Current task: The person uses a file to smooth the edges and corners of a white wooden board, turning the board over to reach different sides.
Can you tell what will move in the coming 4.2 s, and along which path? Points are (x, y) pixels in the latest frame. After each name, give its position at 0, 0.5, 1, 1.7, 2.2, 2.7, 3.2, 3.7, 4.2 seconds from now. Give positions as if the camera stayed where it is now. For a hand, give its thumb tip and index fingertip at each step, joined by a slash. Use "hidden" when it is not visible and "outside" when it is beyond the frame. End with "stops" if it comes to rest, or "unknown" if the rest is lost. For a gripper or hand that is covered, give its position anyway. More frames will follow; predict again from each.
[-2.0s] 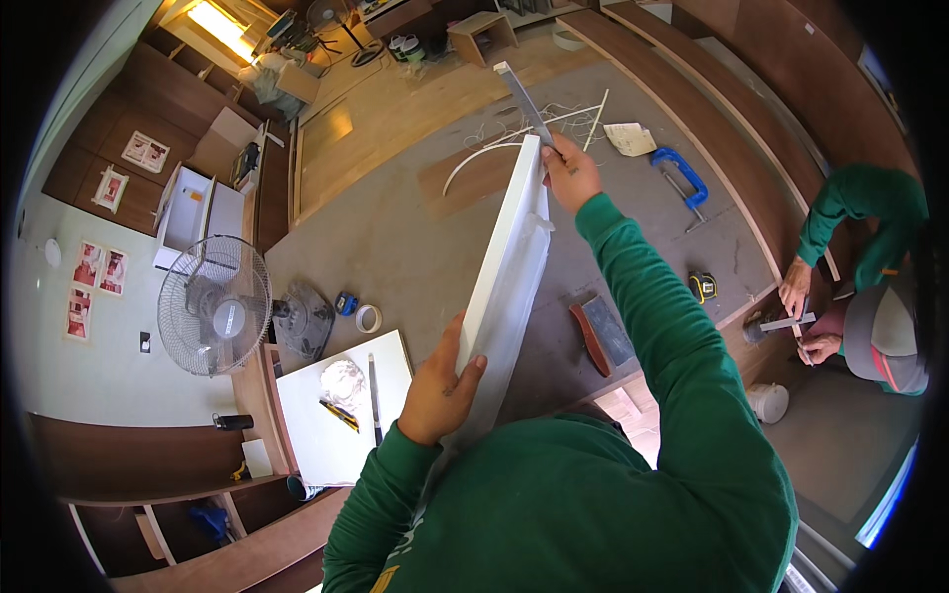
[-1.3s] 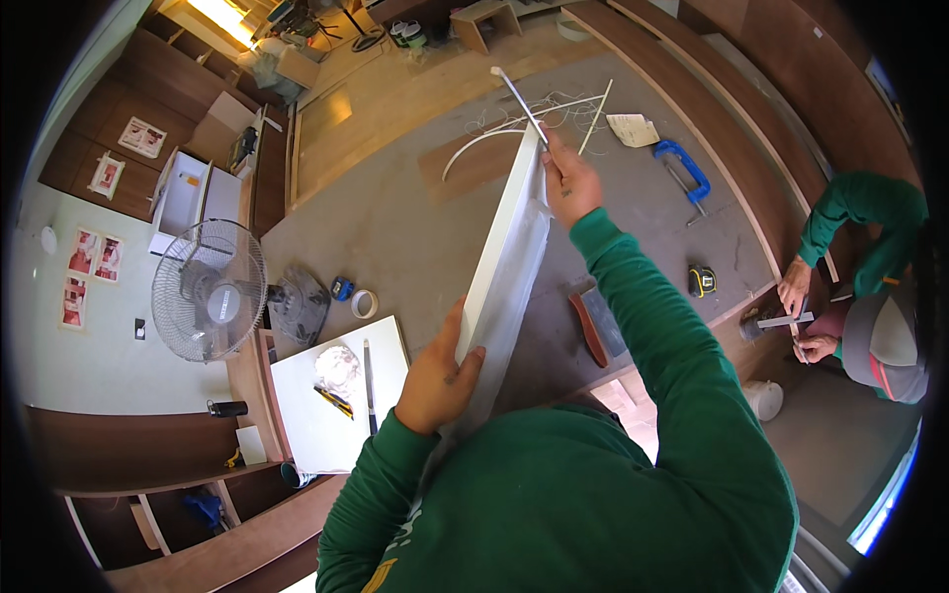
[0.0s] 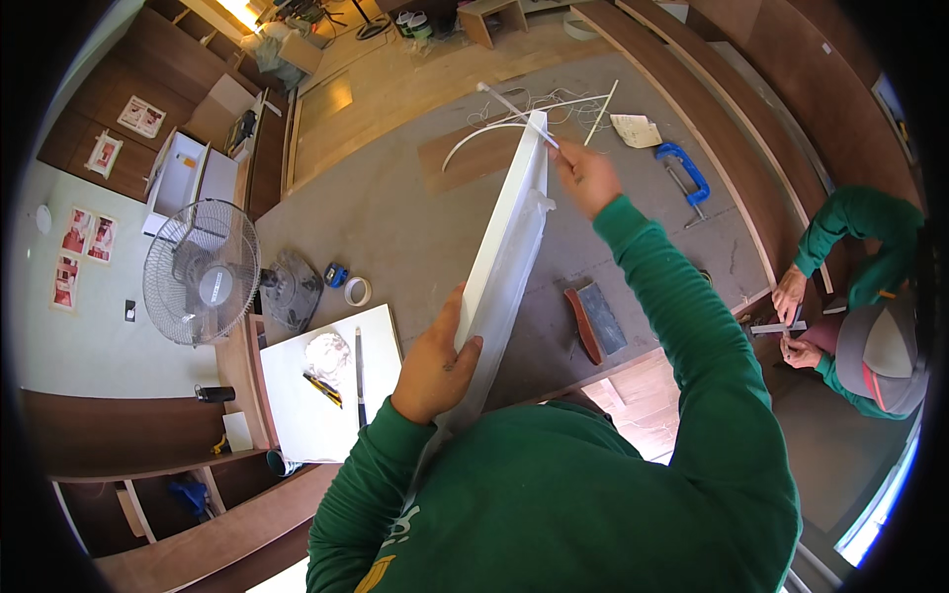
white wooden board: (501, 267) (498, 266) (497, 268) (500, 266) (498, 264) (501, 267) (496, 267) (480, 288) (470, 290)
flat metal file: (529, 123) (520, 140) (536, 135) (548, 95) (505, 190) (550, 104) (506, 211) (532, 139) (462, 277)
left hand: (475, 341)/(459, 287) (473, 342)/(461, 285) (475, 344)/(460, 286) (478, 341)/(463, 282) (477, 343)/(462, 285) (478, 344)/(462, 285) (475, 343)/(458, 281) (444, 373)/(428, 315) (445, 373)/(429, 330)
right hand: (554, 155)/(549, 142) (539, 186)/(544, 184) (547, 168)/(550, 171) (569, 130)/(567, 117) (551, 227)/(536, 214) (552, 130)/(548, 131) (532, 242)/(522, 231) (541, 169)/(538, 163) (484, 306)/(480, 301)

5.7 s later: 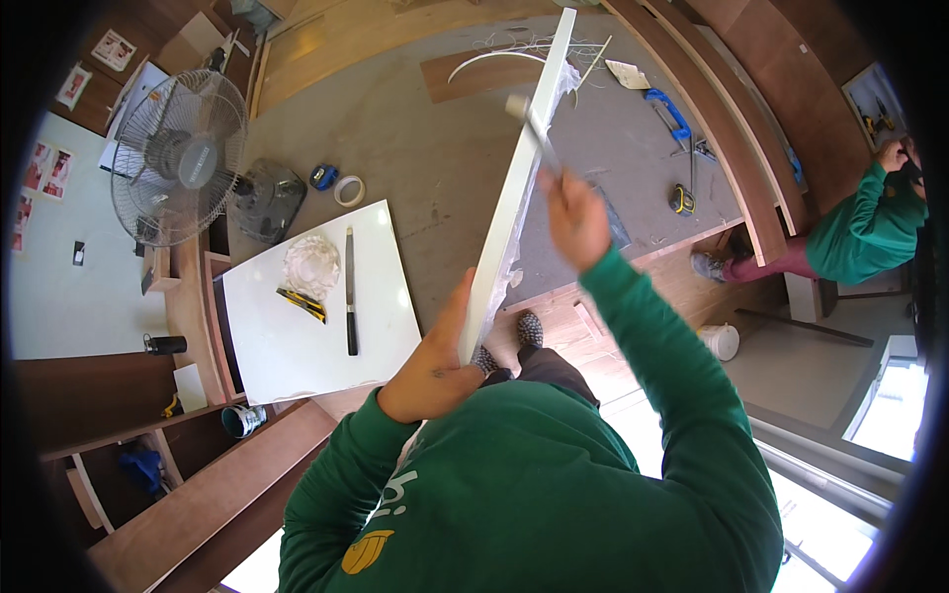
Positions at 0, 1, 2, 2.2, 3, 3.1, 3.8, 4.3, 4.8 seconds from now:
white wooden board: (519, 193) (534, 184) (539, 179) (528, 176) (518, 179) (509, 181) (509, 214) (507, 211) (518, 214)
flat metal file: (541, 144) (591, 74) (596, 56) (570, 73) (554, 95) (526, 157) (552, 126) (481, 350) (556, 155)
left hand: (468, 370)/(476, 270) (481, 365)/(488, 268) (473, 367)/(485, 266) (468, 364)/(475, 265) (470, 357)/(472, 266) (467, 355)/(468, 264) (474, 375)/(461, 307) stops
right hand: (547, 186)/(546, 181) (582, 99)/(579, 106) (584, 76)/(583, 82) (566, 96)/(566, 99) (573, 121)/(568, 113) (559, 186)/(549, 175) (562, 156)/(562, 154) (522, 367)/(502, 351) (553, 189)/(551, 194)

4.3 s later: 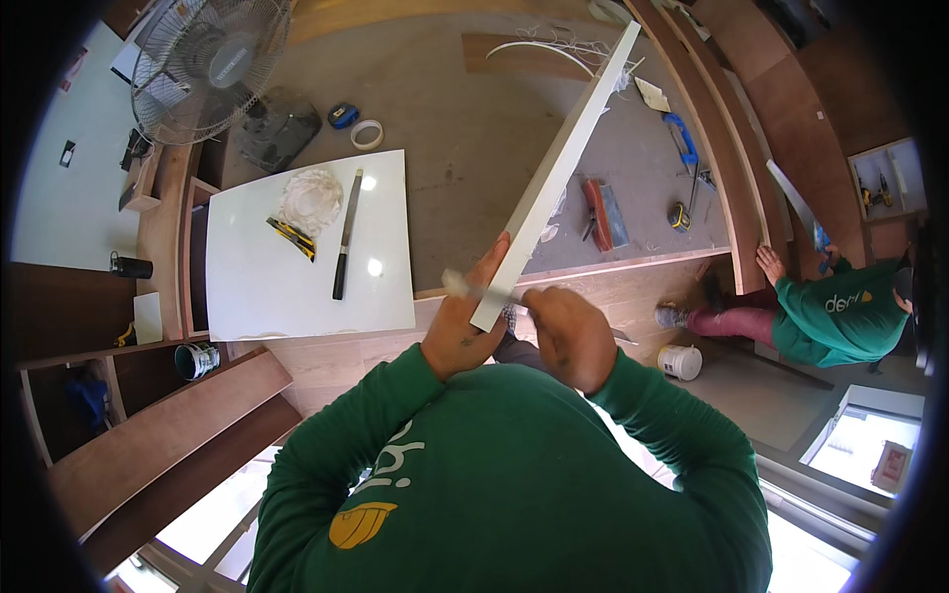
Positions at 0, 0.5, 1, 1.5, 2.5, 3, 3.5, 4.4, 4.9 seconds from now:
white wooden board: (560, 166) (564, 174) (543, 192) (553, 193) (555, 195) (555, 194) (575, 207) (546, 189) (540, 189)
flat metal file: (504, 296) (599, 136) (554, 161) (482, 326) (510, 255) (560, 289) (565, 288) (542, 228) (476, 333)
left hand: (494, 312)/(505, 241) (492, 304)/(495, 245) (484, 302)/(475, 250) (494, 304)/(491, 245) (493, 294)/(495, 257) (496, 296)/(490, 240) (504, 290)/(506, 256) (482, 301)/(481, 299) (479, 303)/(482, 299)
right hand: (542, 320)/(526, 300) (590, 164)/(584, 170) (556, 193)/(554, 191) (512, 332)/(508, 321) (516, 290)/(517, 280) (533, 292)/(527, 297) (540, 283)/(537, 291) (534, 242)/(534, 252) (485, 345)/(491, 341)

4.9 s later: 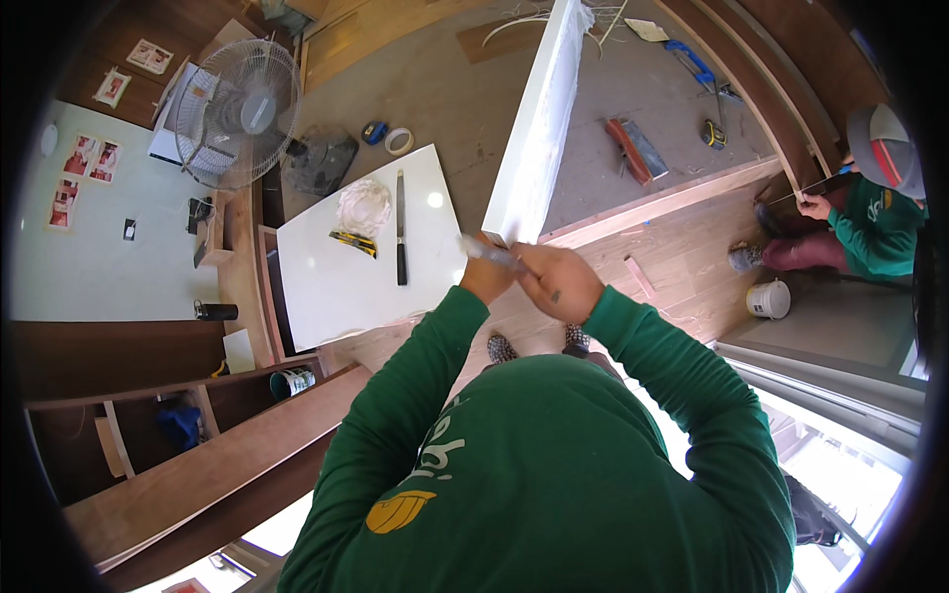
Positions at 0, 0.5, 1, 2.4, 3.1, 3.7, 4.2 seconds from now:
white wooden board: (540, 126) (549, 125) (548, 123) (553, 105) (547, 113) (546, 106) (546, 91)
flat metal file: (504, 259) (521, 224) (532, 175) (526, 106) (527, 115) (575, 44) (534, 169)
left hand: (516, 245)/(519, 241) (525, 243)/(529, 239) (524, 245)/(525, 234) (521, 144)/(501, 137) (520, 239)/(510, 191) (530, 230)/(516, 185) (526, 234)/(510, 177)
right hand: (515, 268)/(523, 266) (530, 237)/(543, 243) (534, 208)/(545, 218) (520, 119)/(511, 118) (527, 129)/(522, 116) (577, 66)/(580, 66) (554, 194)/(544, 179)

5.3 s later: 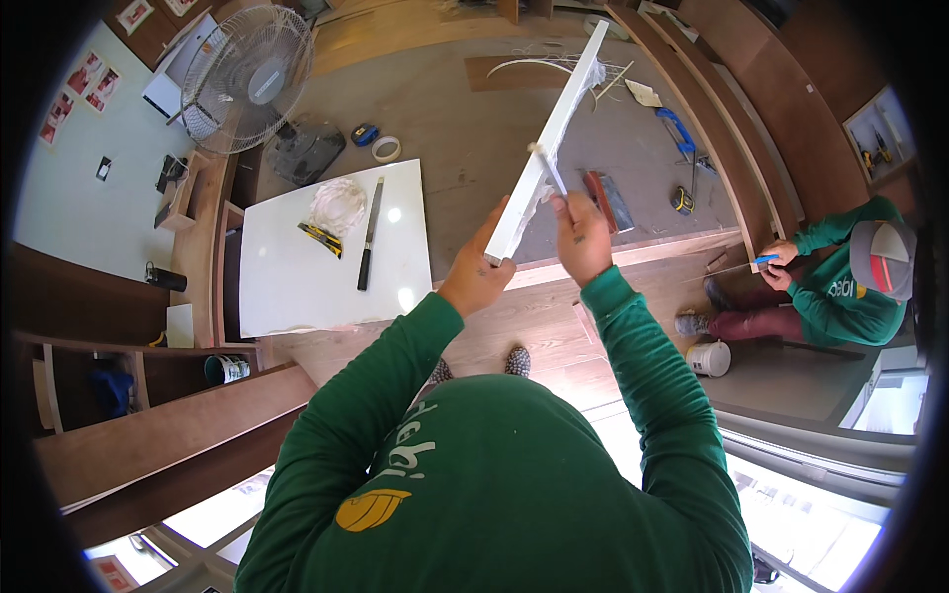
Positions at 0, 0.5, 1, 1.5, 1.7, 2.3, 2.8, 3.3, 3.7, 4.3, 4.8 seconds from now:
white wooden board: (552, 141) (540, 147) (542, 152) (541, 167) (548, 166) (550, 165) (555, 158) (555, 146) (553, 152) (556, 154) (563, 149)
flat metal file: (558, 179) (563, 249) (567, 296) (576, 304) (574, 295) (564, 278) (559, 268) (564, 289) (587, 298) (576, 89) (520, 166)
left hand: (504, 262)/(503, 200) (494, 245)/(481, 188) (521, 182)/(504, 141) (527, 139)/(506, 114) (505, 188)/(488, 159) (476, 241)/(464, 206) (501, 221)/(498, 181) (549, 150)/(532, 123) (529, 167)/(511, 136) (500, 236)/(496, 187) (504, 241)/(497, 183)
right hand: (552, 210)/(553, 208) (555, 266)/(554, 274) (564, 307)/(562, 320) (574, 314)/(571, 324) (574, 306)/(571, 319) (564, 292)/(560, 305) (564, 280)/(551, 294) (562, 287)/(549, 300) (583, 296)/(572, 296) (582, 112)/(575, 113) (549, 192)/(541, 174)

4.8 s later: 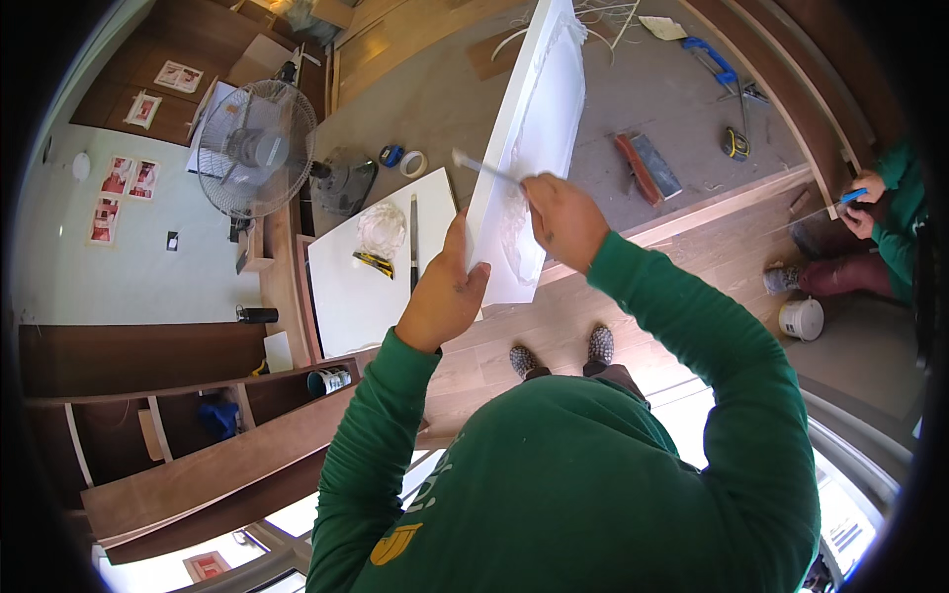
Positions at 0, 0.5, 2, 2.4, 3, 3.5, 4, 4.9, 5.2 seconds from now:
white wooden board: (531, 145) (524, 152) (533, 156) (531, 159) (527, 158) (514, 156) (509, 151) (491, 145) (498, 116)
flat metal file: (498, 173) (507, 139) (518, 265) (586, 155) (520, 291) (524, 306) (519, 268) (533, 205) (618, 221)
left hand: (485, 265)/(467, 206) (494, 267)/(479, 208) (522, 290)/(509, 233) (536, 287)/(514, 229) (533, 284)/(512, 228) (516, 281)/(493, 221) (514, 276)/(486, 218) (480, 265)/(477, 197) (493, 189)/(495, 131)
right hand: (539, 192)/(525, 175) (547, 172)/(541, 161) (551, 290)/(537, 276) (582, 193)/(589, 196) (535, 309)/(526, 296) (539, 315)/(526, 304) (488, 255)/(505, 275) (509, 193)/(508, 208) (597, 206)/(602, 219)

